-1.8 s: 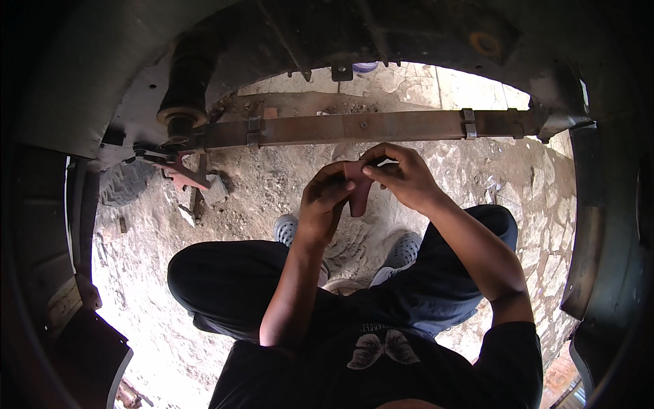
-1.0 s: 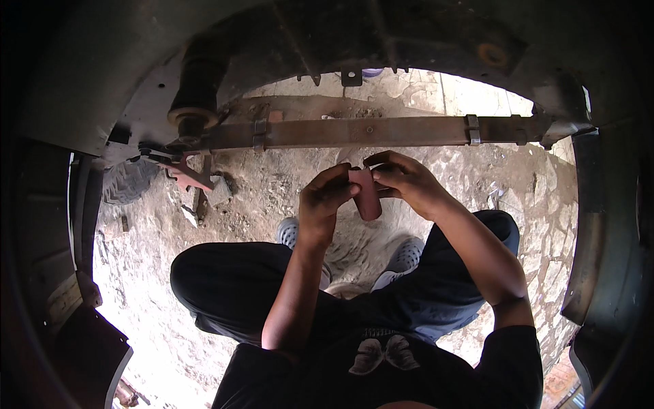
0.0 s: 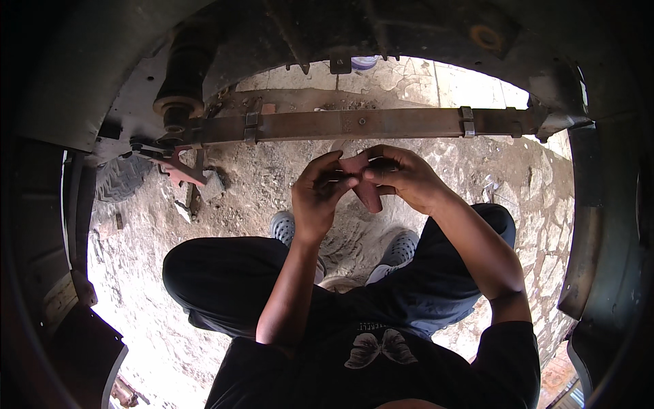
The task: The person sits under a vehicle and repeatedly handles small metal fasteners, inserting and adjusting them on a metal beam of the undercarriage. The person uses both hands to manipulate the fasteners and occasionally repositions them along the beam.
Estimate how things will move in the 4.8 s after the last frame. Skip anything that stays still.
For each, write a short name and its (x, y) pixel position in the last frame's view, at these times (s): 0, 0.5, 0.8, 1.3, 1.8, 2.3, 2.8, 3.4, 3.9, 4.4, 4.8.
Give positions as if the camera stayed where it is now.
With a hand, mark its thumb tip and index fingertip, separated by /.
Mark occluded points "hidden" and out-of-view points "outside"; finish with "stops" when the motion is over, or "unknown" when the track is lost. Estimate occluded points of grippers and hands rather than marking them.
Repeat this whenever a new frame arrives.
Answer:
reddish-brown piece of sandpaper: (364, 183) (361, 187) (361, 190) (362, 180) (363, 174) (365, 174) (371, 169) (367, 172) (366, 171) (366, 171) (368, 165)
left hand: (355, 182)/(340, 154) (355, 183)/(341, 158) (356, 185)/(347, 159) (357, 183)/(351, 166) (362, 188)/(354, 171) (368, 190)/(360, 177) (372, 190)/(371, 178) (370, 191)/(370, 179) (369, 186)/(368, 178) (368, 186)/(368, 179) (367, 181)/(366, 170)
right hand: (368, 173)/(359, 160) (367, 178)/(355, 169) (364, 180)/(354, 170) (368, 168)/(361, 156) (367, 172)/(364, 161) (369, 171)/(362, 159) (376, 159)/(372, 154) (371, 157)/(367, 153) (374, 157)/(367, 152) (371, 157)/(366, 153) (373, 152)/(375, 146)

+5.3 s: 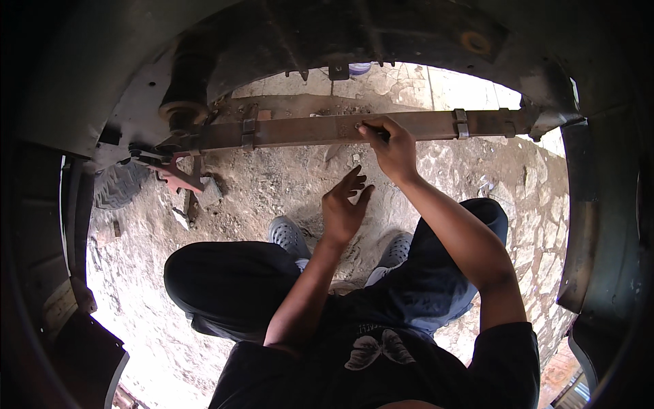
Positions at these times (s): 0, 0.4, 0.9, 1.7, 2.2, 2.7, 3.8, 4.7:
reddish-brown piece of sandpaper: (366, 128) (351, 122) (348, 124) (350, 112) (349, 119) (348, 126) (336, 158) (348, 157)
left hand: (370, 185)/(360, 166) (345, 173)/(342, 166) (334, 171)/(335, 165) (333, 173)/(336, 168) (338, 172)/(341, 167) (331, 171)/(335, 166) (327, 157)/(329, 152) (328, 166)/(326, 163)
right hand: (362, 130)/(366, 126) (352, 136)/(349, 134) (348, 134)/(347, 133) (350, 127)/(351, 127) (347, 129)/(348, 129) (349, 133)/(349, 132) (344, 150)/(338, 153) (350, 154)/(344, 152)

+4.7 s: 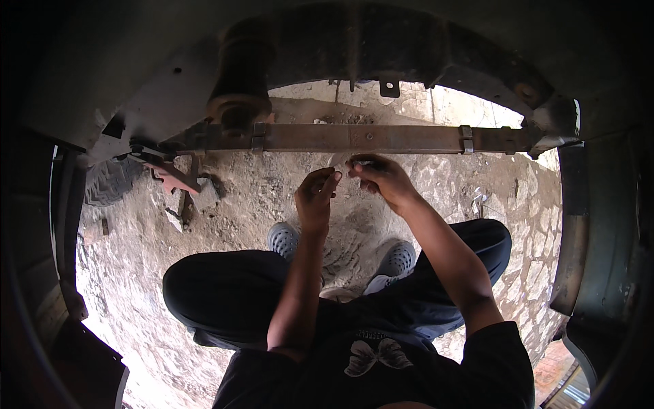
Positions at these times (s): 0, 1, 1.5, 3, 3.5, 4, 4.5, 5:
reddish-brown piece of sandpaper: (356, 167) (358, 134) (357, 121) (359, 144) (360, 140) (361, 136) (367, 179) (384, 170)
left hand: (336, 175)/(333, 172) (337, 176)/(340, 176) (336, 177)/(339, 176) (335, 179)/(338, 178) (337, 176)/(340, 176) (344, 177)/(345, 176) (336, 174)/(341, 173) (343, 176)/(347, 176)
right hand: (358, 164)/(351, 161) (351, 134)/(357, 131) (351, 126)/(356, 124) (351, 142)/(358, 141) (353, 138)/(359, 136) (354, 136)/(361, 133) (359, 176)/(367, 171) (379, 173)/(384, 165)

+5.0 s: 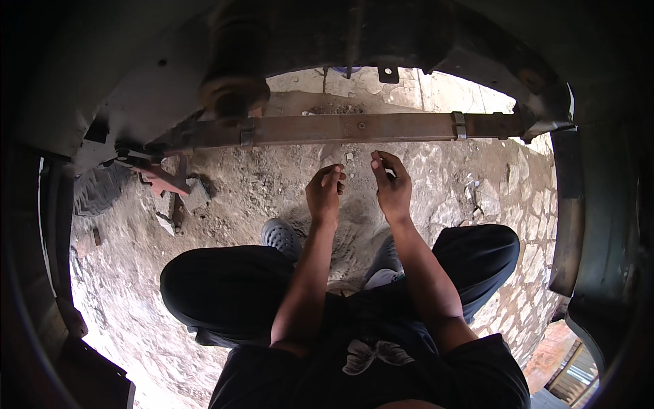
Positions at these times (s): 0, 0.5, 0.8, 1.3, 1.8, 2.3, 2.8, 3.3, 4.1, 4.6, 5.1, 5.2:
reddish-brown piece of sandpaper: (378, 160) (355, 126) (352, 129) hidden hidden hidden hidden hidden hidden hidden hidden hidden
left hand: (336, 168)/(340, 168) (337, 168)/(340, 168) (337, 169)/(342, 168) (324, 168)/(326, 163) (301, 164)/(304, 157) (306, 131)/(305, 128) (313, 142)/(312, 132) (316, 140)/(312, 127) (317, 140)/(313, 127) (323, 143)/(316, 131) stops
right hand: (373, 163)/(377, 155) (353, 136)/(351, 127) (351, 142)/(349, 129) (339, 145)/(340, 140) (331, 148)/(330, 150) (325, 151)/(326, 148) (343, 151)/(342, 141) (342, 139)/(344, 128) (345, 138)/(340, 125) (348, 138)/(344, 127) (345, 144)/(338, 129) (346, 132)/(337, 117)

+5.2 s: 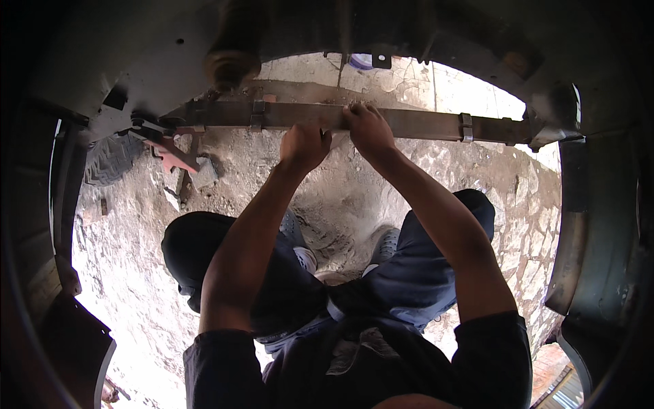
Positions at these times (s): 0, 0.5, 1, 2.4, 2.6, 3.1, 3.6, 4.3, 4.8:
left hand: (329, 133)/(325, 124) (322, 134)/(318, 122) (322, 135)/(314, 126) (321, 117)/(318, 111) (324, 118)/(321, 114) (325, 118)/(321, 113) (327, 116)/(323, 109) (322, 119)/(320, 113) (324, 137)/(322, 130)
right hand: (353, 125)/(346, 111) (354, 140)/(347, 123) (350, 145)/(347, 131) (350, 135)/(345, 117) (352, 126)/(349, 108) (353, 123)/(351, 113) (355, 118)/(356, 114) (349, 119)/(353, 118) (363, 155)/(358, 151)

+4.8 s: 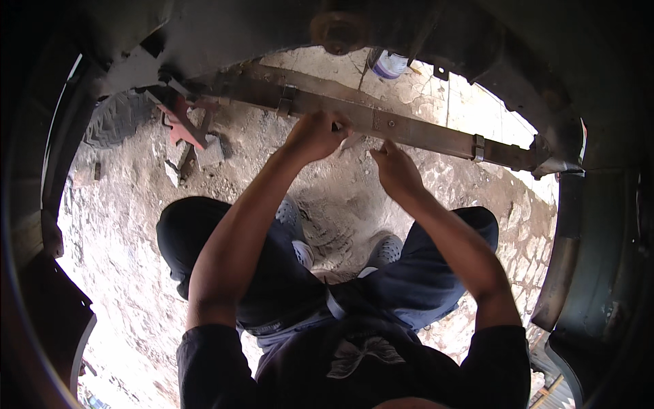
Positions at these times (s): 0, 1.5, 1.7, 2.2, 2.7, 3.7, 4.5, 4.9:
reddish-brown piece of sandpaper: hidden (380, 133) (398, 143) (406, 136) hidden hidden hidden hidden
left hand: (348, 132)/(346, 125) (377, 137)/(380, 115) (398, 161)/(388, 110) (351, 151)/(367, 110) (346, 137)/(357, 99) (330, 122)/(346, 86) (333, 126)/(351, 92) (338, 126)/(355, 92)
right hand: (380, 156)/(376, 152) (386, 142)/(379, 123) (406, 146)/(403, 132) (405, 134)/(403, 128) (380, 124)/(380, 124) (379, 120)/(378, 119) (379, 118)/(380, 119) (384, 114)/(384, 113)

